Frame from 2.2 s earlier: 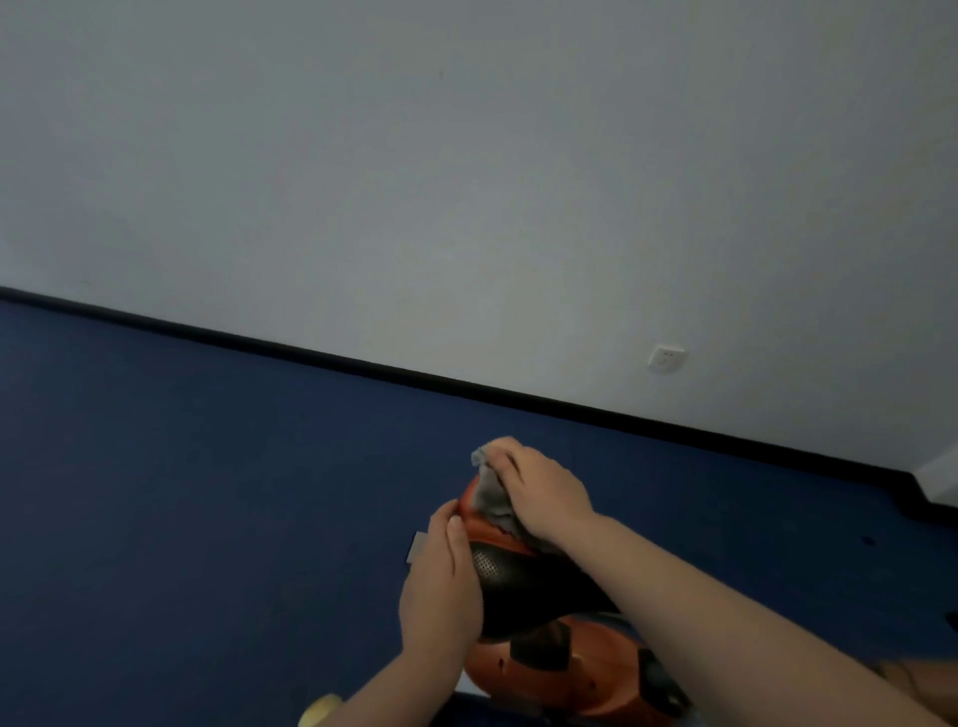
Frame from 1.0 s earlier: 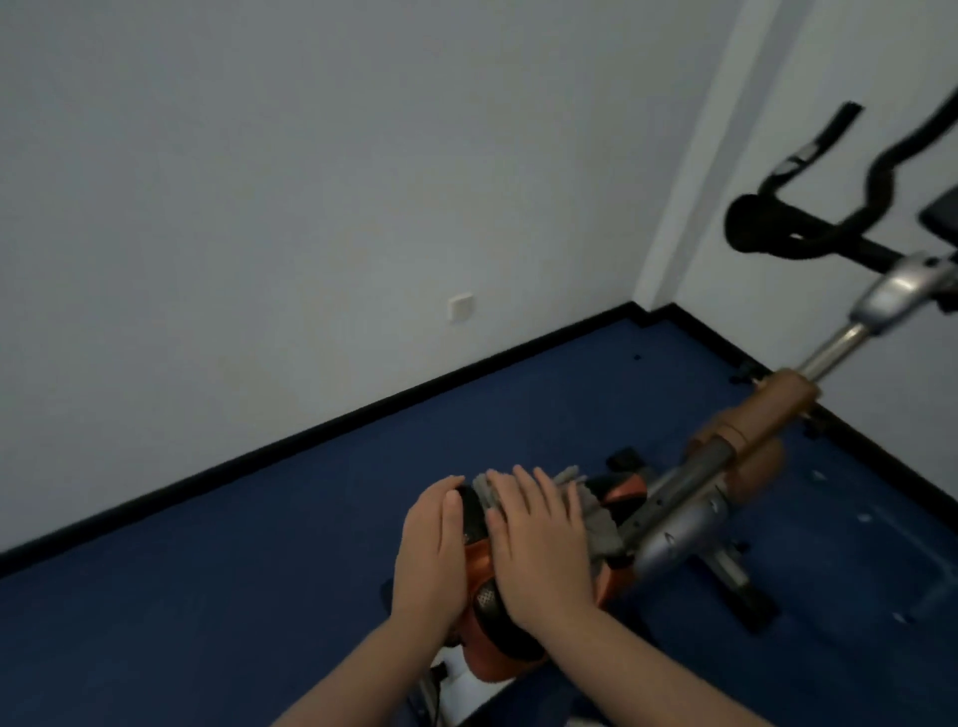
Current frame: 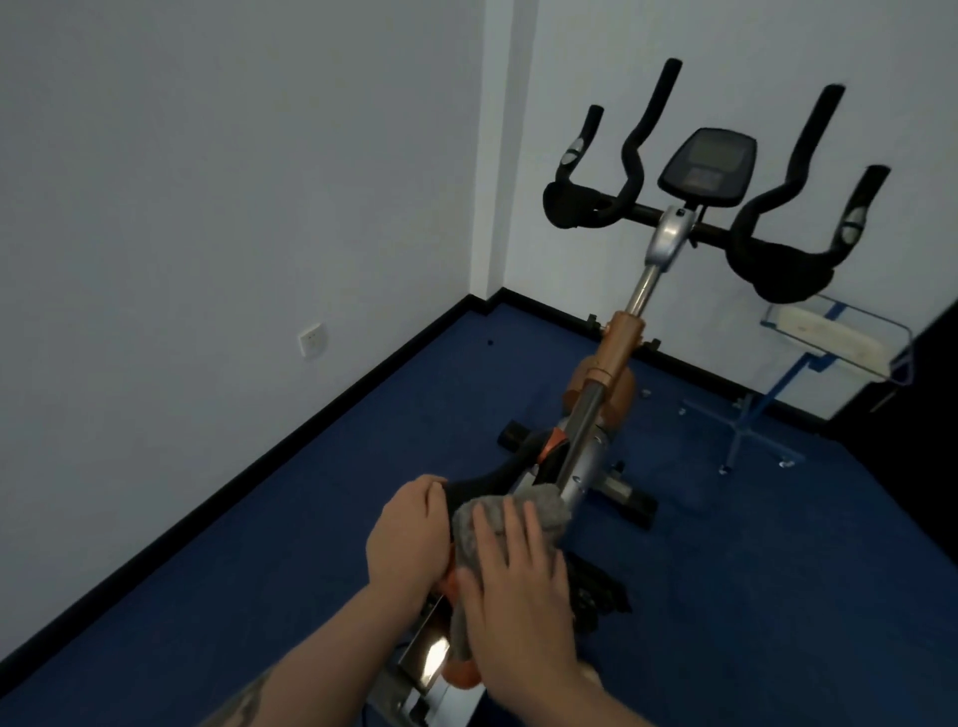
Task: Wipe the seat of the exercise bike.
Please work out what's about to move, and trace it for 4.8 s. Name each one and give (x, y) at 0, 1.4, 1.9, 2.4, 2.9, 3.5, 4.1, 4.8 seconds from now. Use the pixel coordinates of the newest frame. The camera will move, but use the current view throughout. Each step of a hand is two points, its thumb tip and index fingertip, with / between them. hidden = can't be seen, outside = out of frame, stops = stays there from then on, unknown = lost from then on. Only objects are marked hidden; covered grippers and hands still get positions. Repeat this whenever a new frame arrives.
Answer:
gray cleaning cloth: (501, 528) (499, 503) (514, 510) (514, 524) (514, 470) (500, 499) (499, 500) (420, 548)
left hand: (431, 480)/(455, 486) (431, 482)/(456, 486) (431, 480)/(453, 485) (428, 479)/(447, 478) (423, 483)/(443, 478) (405, 506)/(413, 498) (463, 559)/(405, 563) (491, 586)/(434, 593)
right hand: (460, 562)/(476, 498) (473, 491)/(483, 448) (510, 490)/(534, 453) (497, 508)/(521, 463) (488, 457)/(482, 454) (478, 492)/(457, 482) (476, 487)/(457, 482) (412, 565)/(400, 582)

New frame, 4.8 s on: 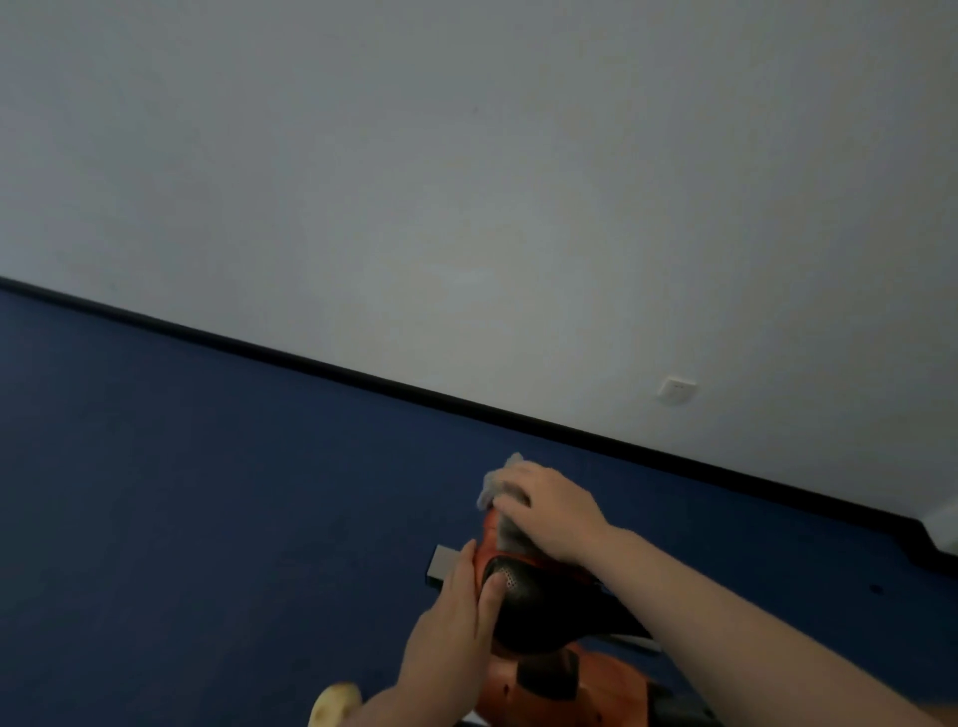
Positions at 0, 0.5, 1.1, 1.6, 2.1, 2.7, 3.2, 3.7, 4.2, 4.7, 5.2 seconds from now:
gray cleaning cloth: (510, 502) (503, 512) (586, 542) (629, 566) (654, 569) (546, 568) (562, 584) (588, 587) (590, 580) (593, 542) (573, 549)
left hand: (499, 565)/(482, 527) (497, 567)/(488, 527) (520, 576)/(516, 497) (561, 491)/(579, 476) (561, 489)/(582, 501) (566, 486)/(571, 513) (586, 502)/(574, 525) (586, 500)/(575, 523) (584, 499)/(572, 525) (570, 478)/(572, 496) (540, 470)/(546, 479)
right hand: (493, 497)/(482, 501) (492, 525)/(480, 512) (582, 514)/(584, 506) (601, 519)/(608, 539) (612, 544)/(667, 536) (497, 542)/(571, 548) (566, 547)/(650, 606) (612, 568)/(681, 633) (614, 559)/(688, 621) (589, 505)/(583, 533) (572, 513)/(578, 508)

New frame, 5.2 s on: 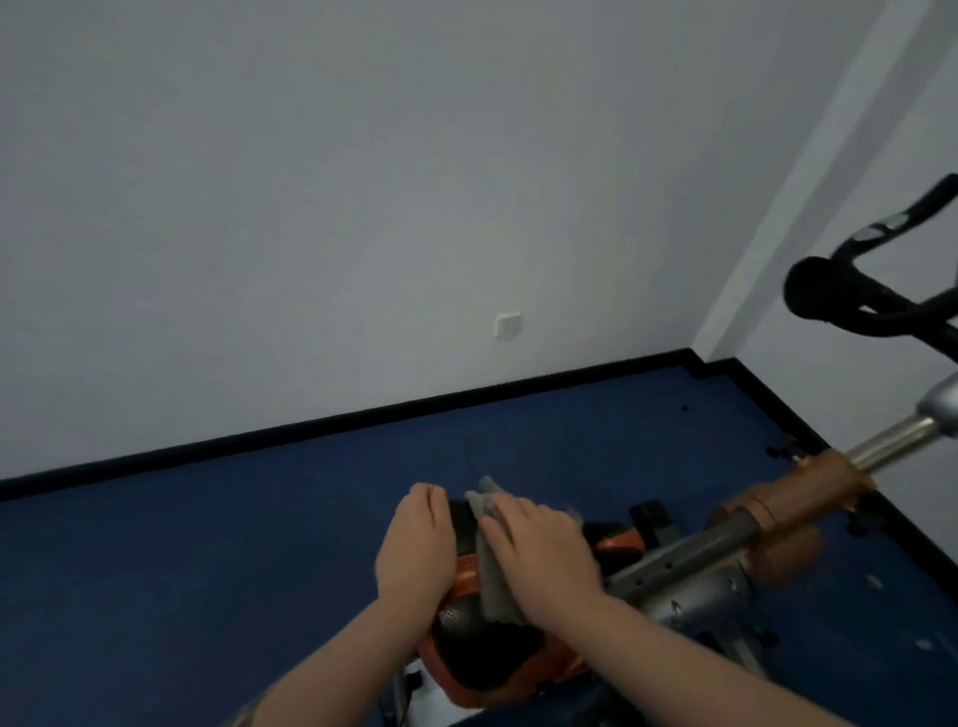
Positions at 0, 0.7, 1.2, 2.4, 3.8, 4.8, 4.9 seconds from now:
gray cleaning cloth: (501, 547) (462, 542) (448, 534) (578, 521) (527, 590) (489, 593) (490, 594)
left hand: (438, 489)/(446, 492) (470, 601)/(410, 550) (470, 603)/(395, 555) (472, 502)/(487, 495) stops
right hand: (487, 515)/(487, 503) (421, 524)/(405, 517) (408, 500)/(412, 510) (545, 526)/(594, 493) (532, 559)/(581, 580) (480, 573)/(563, 579) (476, 577)/(558, 578)

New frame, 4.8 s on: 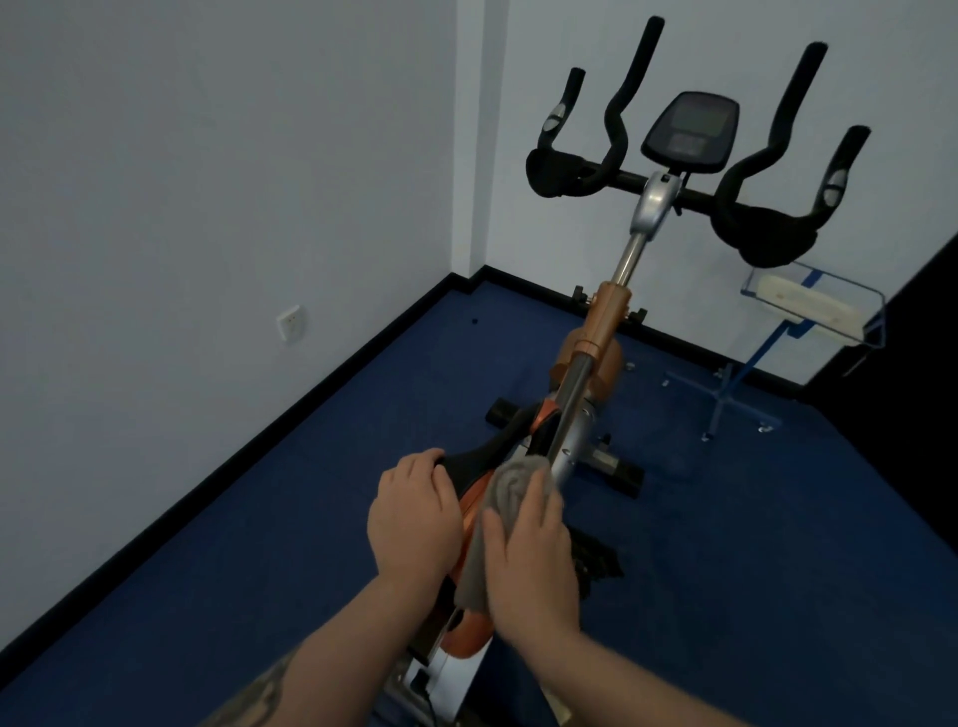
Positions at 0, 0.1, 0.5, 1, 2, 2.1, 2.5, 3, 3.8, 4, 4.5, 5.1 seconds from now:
gray cleaning cloth: (501, 513) (503, 513) (505, 505) (508, 492) (513, 443) (525, 437) (517, 448) (457, 487) (420, 543) (426, 539) (448, 486) (492, 466)
left hand: (434, 467)/(440, 450) (433, 466)/(440, 451) (434, 467)/(441, 452) (433, 467)/(440, 451) (423, 469)/(415, 452) (414, 469)/(394, 456) (425, 486)/(383, 481) (469, 533)/(398, 545) (512, 552)/(454, 565) (517, 551)/(472, 567) (523, 537)/(433, 511) (460, 463)/(415, 434)
right hand: (488, 503)/(541, 460) (488, 508)/(538, 463) (481, 502)/(532, 455) (498, 474)/(548, 441) (495, 436)/(500, 444) (507, 415)/(509, 422) (502, 437)/(498, 445) (452, 491)/(411, 492) (432, 550)/(417, 559) (404, 552)/(395, 552) (435, 468)/(409, 462) (475, 491)/(446, 457)

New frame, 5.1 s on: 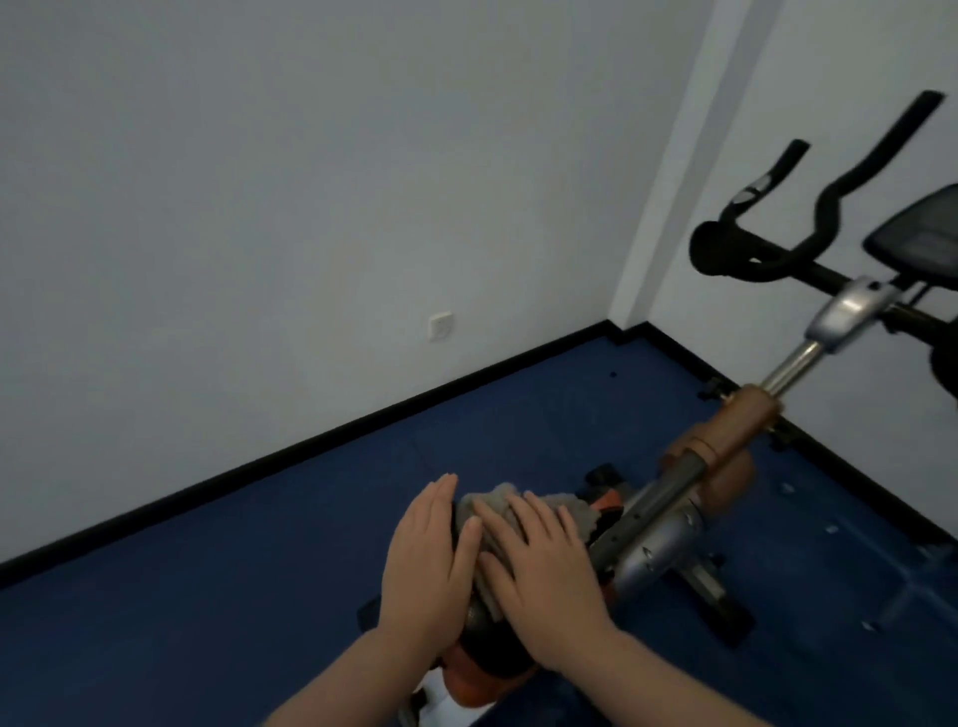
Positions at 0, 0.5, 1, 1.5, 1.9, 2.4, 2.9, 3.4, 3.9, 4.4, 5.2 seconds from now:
gray cleaning cloth: (512, 532) (513, 562) (490, 595) (522, 579) (532, 562) (577, 507) (566, 517) (518, 532) (445, 553) (428, 540) (563, 508)
left hand: (475, 514)/(454, 468) (464, 505)/(474, 494) (462, 504)/(475, 489) (462, 504)/(474, 490) (462, 506)/(474, 490) (462, 508)/(473, 489) (448, 505)/(455, 489) (460, 574)/(409, 534) (472, 628)/(410, 595) (472, 627)/(408, 597) (456, 518)/(448, 482)
right hand: (483, 549)/(474, 502) (470, 577)/(521, 528) (442, 601)/(512, 554) (535, 543)/(584, 548) (546, 525)/(598, 539) (587, 472)/(616, 475) (547, 491)/(559, 503) (492, 499)/(490, 497) (417, 554)/(395, 546) (393, 515)/(402, 520) (562, 474)/(572, 476)

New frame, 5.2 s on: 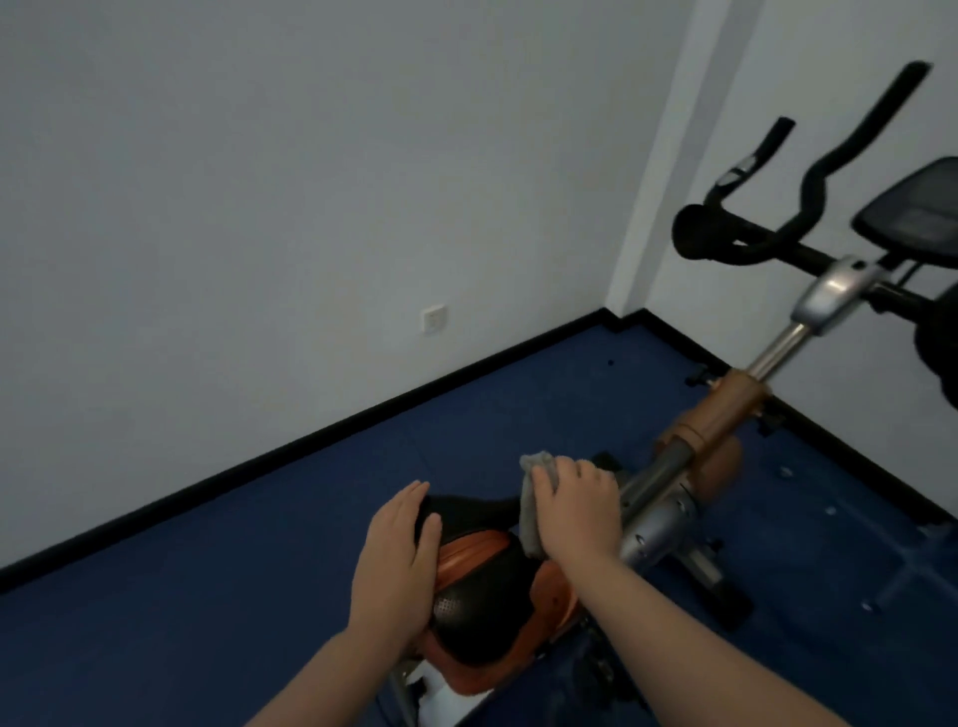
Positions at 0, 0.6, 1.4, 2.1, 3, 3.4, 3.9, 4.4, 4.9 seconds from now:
gray cleaning cloth: (543, 498) (477, 554) (487, 559) (500, 553) (470, 532) (403, 556) (440, 531) (514, 537) (477, 599)
left hand: (433, 511)/(426, 476) (433, 509)/(439, 481) (431, 512)/(442, 481) (448, 487)/(459, 486) (381, 511)/(381, 494) (385, 586)/(376, 544) (391, 532)/(409, 502) (434, 497)/(445, 475) (446, 484)/(453, 491)
right hand: (541, 465)/(554, 466) (425, 570)/(477, 527) (458, 548)/(531, 521) (506, 525)/(578, 525) (443, 501)/(452, 491) (371, 559)/(367, 545) (414, 594)/(410, 535) (466, 534)/(545, 505) (454, 565)/(549, 563)

